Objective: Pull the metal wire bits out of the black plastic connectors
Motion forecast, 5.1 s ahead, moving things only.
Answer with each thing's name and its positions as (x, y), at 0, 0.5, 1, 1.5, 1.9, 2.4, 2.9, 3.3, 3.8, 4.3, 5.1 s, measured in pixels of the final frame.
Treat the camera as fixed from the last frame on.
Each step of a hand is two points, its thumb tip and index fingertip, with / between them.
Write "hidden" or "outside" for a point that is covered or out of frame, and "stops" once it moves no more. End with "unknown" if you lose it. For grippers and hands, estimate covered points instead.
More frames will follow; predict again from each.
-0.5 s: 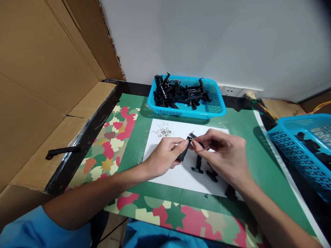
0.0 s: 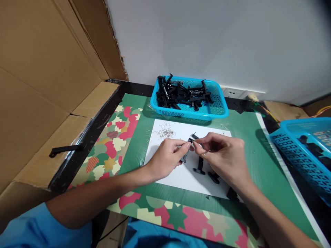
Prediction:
thin metal pick: hidden hidden hidden (202, 153) (203, 152) hidden hidden hidden hidden (207, 140) hidden
left hand: (194, 143)/(191, 156) (192, 139)/(190, 155) (191, 137)/(192, 152) (192, 140)/(190, 155) (193, 148)/(192, 154) (192, 150)/(188, 160) (191, 149)/(186, 161) (192, 150)/(183, 161) (192, 149)/(188, 158) (192, 156)/(189, 151) (190, 158)/(189, 152)
right hand: (195, 144)/(198, 147) (191, 143)/(196, 149) (195, 143)/(191, 129) (200, 146)/(192, 143) (200, 147)/(192, 139) (199, 146)/(199, 150) (198, 147)/(196, 152) (196, 149)/(197, 157) (201, 150)/(195, 146) (210, 143)/(201, 141) (205, 137)/(202, 141)

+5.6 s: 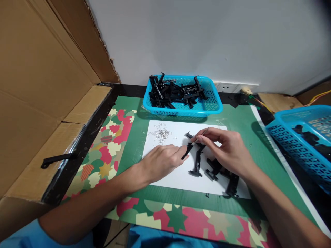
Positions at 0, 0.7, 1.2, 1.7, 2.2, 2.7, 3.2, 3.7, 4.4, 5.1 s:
black plastic connector: (187, 151) (186, 150) (184, 150) (193, 152) (200, 173) (196, 170) stops
black plastic connector: hidden hidden hidden hidden hidden (198, 93) (185, 126) (190, 140) (186, 135) (174, 136)
left hand: (186, 156)/(187, 148) (187, 157)/(186, 151) (187, 156)/(188, 151) (190, 159)/(197, 145) (191, 170)/(211, 162) (188, 160)/(200, 148) (177, 135)/(184, 131) (184, 139)/(185, 135) (188, 142)/(189, 143) (180, 135)/(177, 142)
right hand: (198, 137)/(196, 141) (199, 138)/(197, 142) (198, 139)/(196, 143) (206, 131)/(201, 138) (211, 96)/(201, 103) (198, 96)/(194, 93) (195, 125)/(189, 123) (190, 140)/(185, 136) (194, 135)/(191, 135) (186, 141)/(185, 146)

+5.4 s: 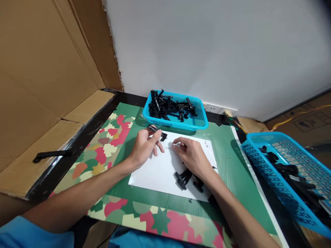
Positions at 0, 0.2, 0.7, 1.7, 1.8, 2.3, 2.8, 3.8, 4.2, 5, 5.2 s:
black plastic connector: (157, 132) (157, 131) (163, 138) (166, 137) (166, 136) (170, 136) (172, 139) (176, 152) stops
thin metal pick: hidden hidden hidden hidden hidden hidden hidden (189, 147) (186, 150) (185, 153) (185, 156)
left hand: (164, 130)/(161, 136) (166, 133)/(158, 134) (163, 136)/(162, 135) (165, 131)/(167, 138) (166, 132)/(168, 139) (174, 144)/(178, 146) (176, 149)/(177, 151) (178, 156)/(179, 166) (178, 157)/(180, 167) (178, 158)/(180, 167) (177, 160)/(178, 169)
right hand: (175, 146)/(172, 146) (171, 146)/(167, 146) (179, 149)/(180, 152) (182, 153)/(181, 156) (183, 153)/(183, 157) (184, 145)/(184, 148) (178, 147)/(179, 149) (184, 148)/(184, 149) (185, 150)/(182, 151) (184, 151)/(182, 153) (183, 152)/(183, 156)

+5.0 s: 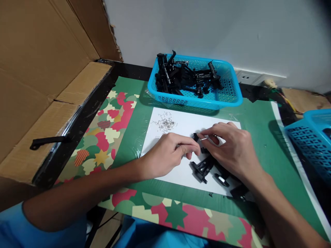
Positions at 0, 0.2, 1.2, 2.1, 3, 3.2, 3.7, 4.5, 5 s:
black plastic connector: (194, 139) (195, 139) (197, 140) (197, 141) (199, 151) (201, 150) (201, 160) stops
black plastic connector: hidden hidden hidden hidden (203, 90) (200, 90) (207, 96) (186, 152) (187, 154)
thin metal pick: (205, 138) (205, 142) (229, 117) (215, 126) hidden hidden hidden hidden hidden
left hand: (198, 146)/(199, 156) (197, 148)/(197, 160) (196, 148)/(198, 160) (189, 150)/(193, 161) (198, 171)/(204, 157) (198, 168)/(199, 157) (197, 143)/(198, 137) (197, 149)/(186, 156) (197, 153)/(186, 156)
right hand: (203, 136)/(201, 138) (203, 137)/(202, 142) (215, 122)/(214, 128) (206, 130)/(206, 134) (205, 91)/(211, 93) (201, 93)/(206, 92) (218, 97)/(221, 102) (206, 133)/(205, 138) (179, 123)/(178, 123)

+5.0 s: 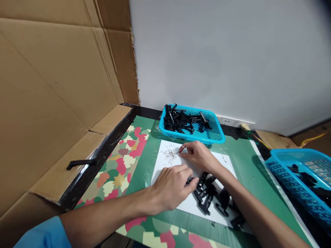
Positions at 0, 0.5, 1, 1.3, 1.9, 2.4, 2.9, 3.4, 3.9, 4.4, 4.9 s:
black plastic connector: (189, 180) (183, 155) (182, 157) (182, 157) (187, 163) (188, 168) (190, 167) stops
thin metal pick: hidden hidden (201, 154) (202, 154) hidden hidden hidden (200, 166) stops
left hand: (197, 179)/(189, 183) (190, 156)/(182, 165) (195, 160)/(191, 162) (193, 158)/(189, 164) (194, 166)/(194, 166) (189, 171)/(189, 164) (188, 172)/(189, 170) stops
right hand: (182, 154)/(181, 154) (191, 150)/(195, 155) (193, 155)/(193, 160) (195, 156)/(195, 163) (200, 164)/(200, 169) (198, 163)/(197, 169) (196, 166)/(195, 169) (196, 167)/(203, 174) (197, 166)/(199, 172) stops

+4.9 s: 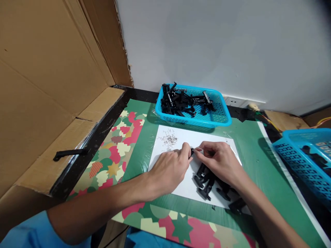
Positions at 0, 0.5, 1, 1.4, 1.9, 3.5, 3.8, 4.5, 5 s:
black plastic connector: (191, 152) (191, 151) (192, 151) (192, 151) (191, 152) (203, 165) stops
black plastic connector: hidden hidden hidden hidden hidden (199, 111) (211, 107) (162, 129) (161, 129)
thin metal pick: (200, 150) (212, 137) (210, 145) (204, 140) hidden hidden hidden hidden hidden
left hand: (188, 157)/(188, 156) (188, 157)/(186, 158) (190, 158)/(188, 157) (190, 158)/(188, 157) (191, 159)/(188, 158) (198, 168)/(204, 161) (190, 150)/(197, 149) (169, 128)/(171, 132) (167, 126)/(166, 129)
right hand: (196, 151)/(200, 158) (205, 139)/(202, 142) (198, 140)/(199, 143) (198, 140)/(200, 146) (197, 142)/(198, 147) (199, 116)/(200, 114) (214, 112)/(214, 112) (191, 135)/(188, 138) (180, 137)/(180, 139)

